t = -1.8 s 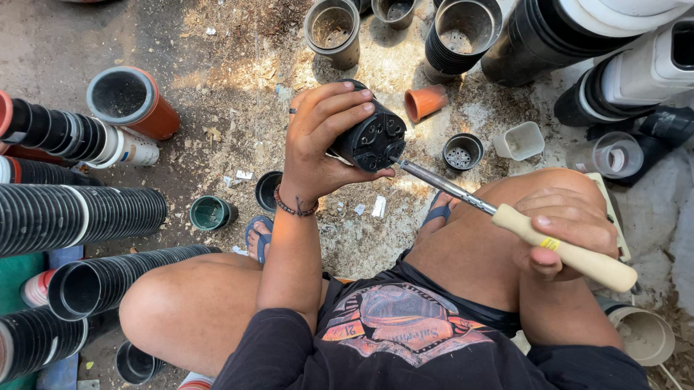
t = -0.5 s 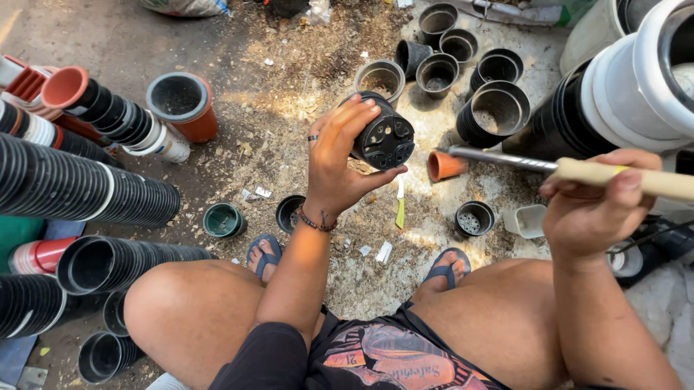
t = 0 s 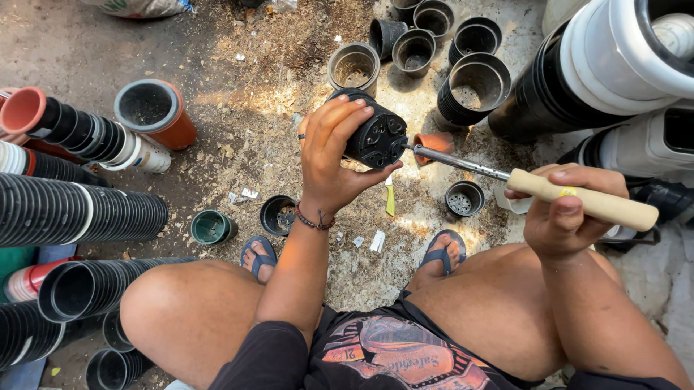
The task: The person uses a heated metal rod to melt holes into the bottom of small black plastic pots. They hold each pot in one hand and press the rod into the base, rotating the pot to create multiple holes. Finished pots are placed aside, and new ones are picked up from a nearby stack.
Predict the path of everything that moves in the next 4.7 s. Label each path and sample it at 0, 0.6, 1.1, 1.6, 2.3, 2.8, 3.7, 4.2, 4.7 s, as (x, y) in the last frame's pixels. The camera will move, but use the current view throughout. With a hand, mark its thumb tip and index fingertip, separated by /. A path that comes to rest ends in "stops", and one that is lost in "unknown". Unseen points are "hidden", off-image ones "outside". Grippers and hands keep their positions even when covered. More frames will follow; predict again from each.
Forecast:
small black plastic pot: (369, 130) (371, 130) (368, 130) (367, 130) (365, 131) (364, 131) (371, 137) (373, 141) (377, 141)
soldering iron with wooden handle: (523, 182) (515, 182) (507, 183) (502, 187) (493, 197) (491, 203) (501, 201) (501, 204) (503, 209)
right hand: (573, 207)/(572, 172) (553, 213)/(556, 177) (539, 211)/(543, 177) (533, 213)/(531, 183) (513, 227)/(517, 197) (510, 233)/(516, 204) (526, 227)/(530, 194) (532, 231)/(528, 198) (530, 239)/(531, 208)

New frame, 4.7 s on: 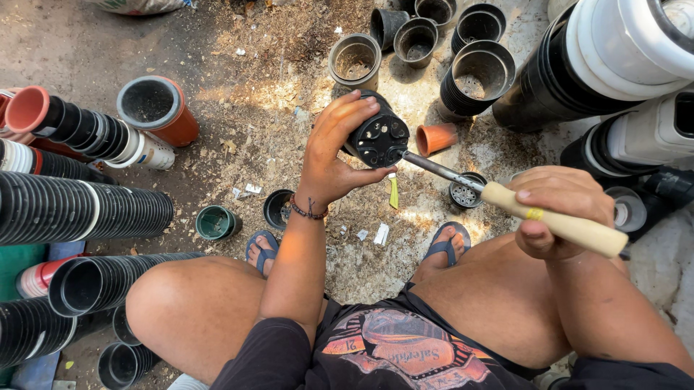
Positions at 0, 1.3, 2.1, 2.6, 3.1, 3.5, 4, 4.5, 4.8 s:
small black plastic pot: (373, 131) hidden (374, 132) (374, 131) (378, 137) (382, 146) (384, 158) stops
soldering iron with wooden handle: (500, 196) (491, 200) (487, 204) (483, 203) (485, 200) (492, 200) (491, 203) (525, 197) (499, 203)
right hand: (528, 226)/(529, 194) (521, 229)/(523, 196) (510, 234)/(511, 201) (500, 230)/(508, 201) (499, 223)/(511, 196) (510, 224)/(519, 191) (511, 228)/(515, 195) (576, 224)/(570, 186) (531, 225)/(523, 194)

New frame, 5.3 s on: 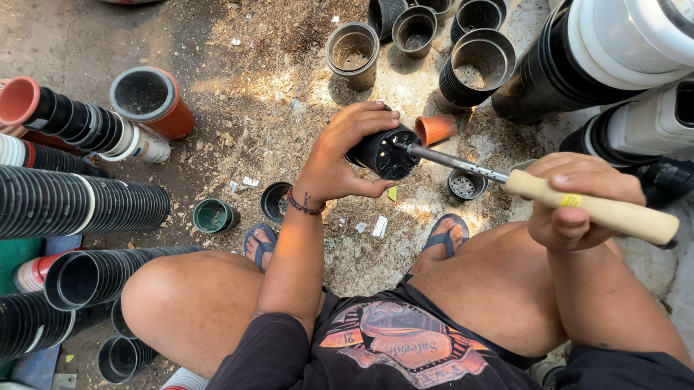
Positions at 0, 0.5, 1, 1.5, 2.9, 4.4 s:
soldering iron with wooden handle: (525, 185) (499, 196) (492, 200) (493, 200) (482, 195) (507, 190)
right hand: (574, 216)/(572, 177) (527, 231)/(531, 192) (512, 232)/(517, 196) (515, 232)/(519, 196) (497, 226)/(504, 194) (532, 227)/(537, 188)

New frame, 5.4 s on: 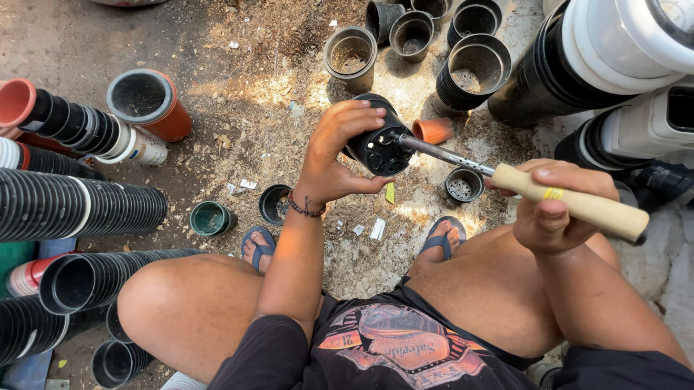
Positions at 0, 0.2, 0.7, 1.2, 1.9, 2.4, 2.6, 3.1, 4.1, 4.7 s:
small black plastic pot: (377, 139) (377, 137) (376, 134) (375, 132) (376, 135) (377, 139) (376, 139) (379, 143) (368, 150) (365, 153)
soldering iron with wooden handle: (512, 180) (512, 182) (503, 186) (499, 189) (496, 193) (504, 194) (505, 190) (527, 186) (510, 179) (523, 181)
left hand: (389, 176)/(379, 124) (390, 173)/(380, 124) (391, 170)/(385, 122) (391, 169)/(389, 125) (390, 170)/(388, 127) (389, 174)/(385, 126) (390, 173)/(385, 124) (388, 177)/(385, 125) (369, 178)/(373, 113) (363, 183)/(371, 116)
right hand: (554, 213)/(559, 171) (550, 218)/(562, 177) (529, 224)/(540, 183) (522, 229)/(526, 188) (520, 235)/(522, 195) (530, 229)/(536, 190) (528, 224)/(538, 185) (571, 227)/(572, 181) (547, 218)/(553, 173) (567, 219)/(574, 175)

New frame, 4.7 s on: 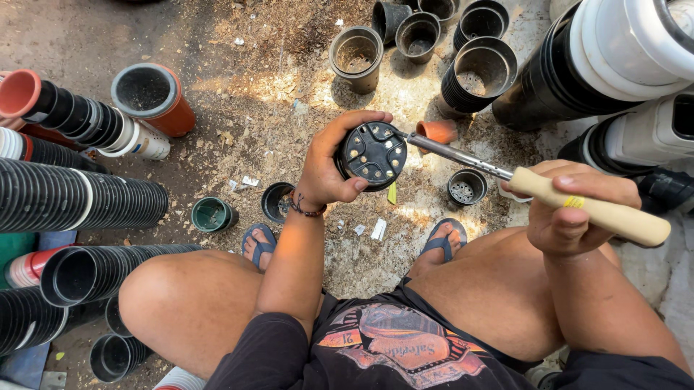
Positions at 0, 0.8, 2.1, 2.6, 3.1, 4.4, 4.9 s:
small black plastic pot: (371, 153) (375, 160) (377, 162) stops
soldering iron with wooden handle: (529, 184) (521, 190) (513, 199) (518, 195) (517, 198) (530, 199) (525, 197)
left hand: (369, 182)/(378, 116) (383, 191)/(387, 131) (388, 193)/(398, 137) stops
right hand: (572, 223)/(580, 180) (563, 229)/(567, 184) (550, 234)/(540, 194) (553, 227)/(553, 187) (554, 237)/(551, 194) (572, 239)/(571, 191) (565, 235)/(568, 190)

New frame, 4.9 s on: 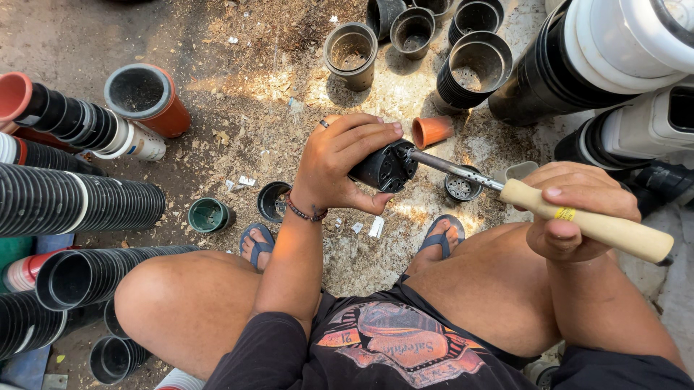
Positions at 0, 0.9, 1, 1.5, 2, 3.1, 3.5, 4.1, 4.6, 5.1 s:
small black plastic pot: (377, 161) (381, 163) (381, 163) (380, 162) (377, 162) (372, 151) (368, 146) (366, 144) (373, 141) (377, 140)
soldering iron with wooden handle: (520, 195) (517, 193) (516, 193) (513, 194) (511, 194) (552, 187) (532, 190) (524, 207) (519, 203) (506, 205)
left hand: (388, 192)/(398, 134) (390, 192)/(402, 135) (390, 193)/(403, 136) (388, 192)/(401, 137) (386, 194)/(400, 136) (382, 180)/(378, 125) (382, 179)/(372, 123) (380, 178)/(364, 122) (389, 176)/(370, 124) (395, 177)/(385, 128)
right hand: (561, 232)/(564, 187) (553, 233)/(555, 185) (554, 233)/(556, 186) (550, 233)/(545, 190) (547, 228)/(535, 188) (611, 223)/(603, 177) (580, 229)/(572, 180) (574, 241)/(563, 195) (571, 240)/(564, 191) (544, 244)/(535, 196)

